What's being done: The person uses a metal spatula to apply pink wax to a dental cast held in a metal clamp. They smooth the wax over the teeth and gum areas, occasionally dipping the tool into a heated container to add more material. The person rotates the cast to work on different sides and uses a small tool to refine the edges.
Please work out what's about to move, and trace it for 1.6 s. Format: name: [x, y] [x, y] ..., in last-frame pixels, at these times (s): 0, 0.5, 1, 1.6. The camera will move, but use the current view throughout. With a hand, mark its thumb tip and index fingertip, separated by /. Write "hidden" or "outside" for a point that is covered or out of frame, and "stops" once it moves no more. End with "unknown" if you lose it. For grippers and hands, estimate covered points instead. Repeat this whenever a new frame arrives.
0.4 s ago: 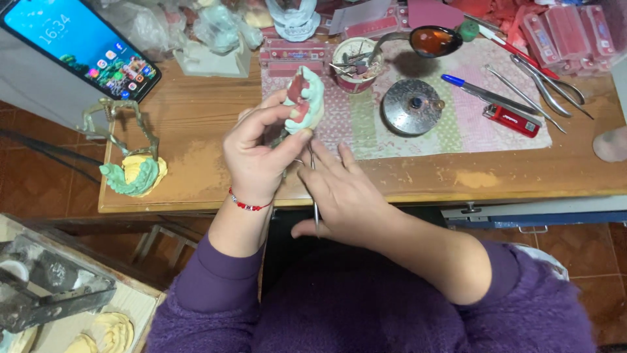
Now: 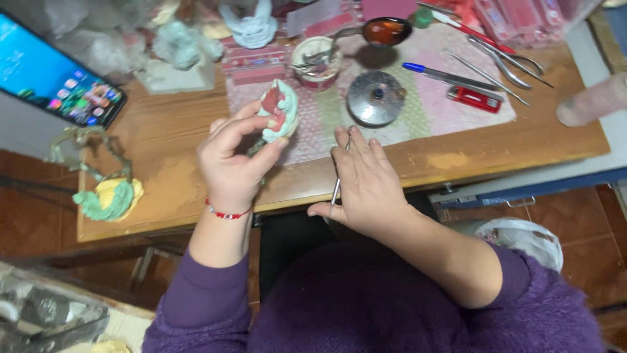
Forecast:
pale green dental cast with pink wax on metal clamp: [279, 110] [342, 137] [354, 142] [335, 148]
thin metal wax spatula: [338, 182] hidden hidden [465, 106]
left hand: [291, 138]/[273, 121] [338, 158]/[338, 142] [339, 162]/[343, 143] [255, 218]/[252, 217]
right hand: [308, 215]/[335, 149] [551, 184]/[616, 191] [595, 184]/[594, 174] [497, 158]/[513, 162]

